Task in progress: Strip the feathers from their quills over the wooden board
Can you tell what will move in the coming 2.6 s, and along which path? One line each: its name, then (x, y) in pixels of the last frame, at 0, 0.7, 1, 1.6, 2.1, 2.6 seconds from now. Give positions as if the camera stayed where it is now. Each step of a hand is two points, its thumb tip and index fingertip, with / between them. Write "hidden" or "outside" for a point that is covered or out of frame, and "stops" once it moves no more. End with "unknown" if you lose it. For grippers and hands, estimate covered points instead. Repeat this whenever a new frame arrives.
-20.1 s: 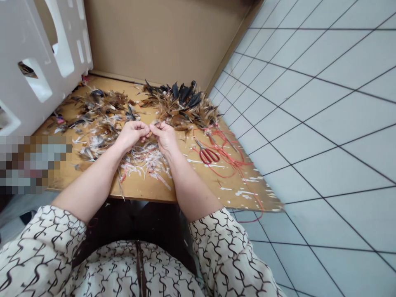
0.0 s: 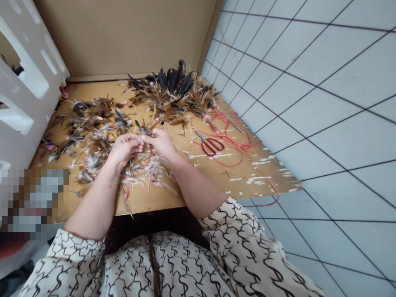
grey downy feather: hidden hidden hidden hidden (128, 135) (106, 129)
left hand: (145, 140)/(141, 140) (144, 142)/(141, 142) (142, 140)/(140, 143) (105, 145)/(102, 143) (128, 136)/(125, 135) (109, 130)/(109, 125)

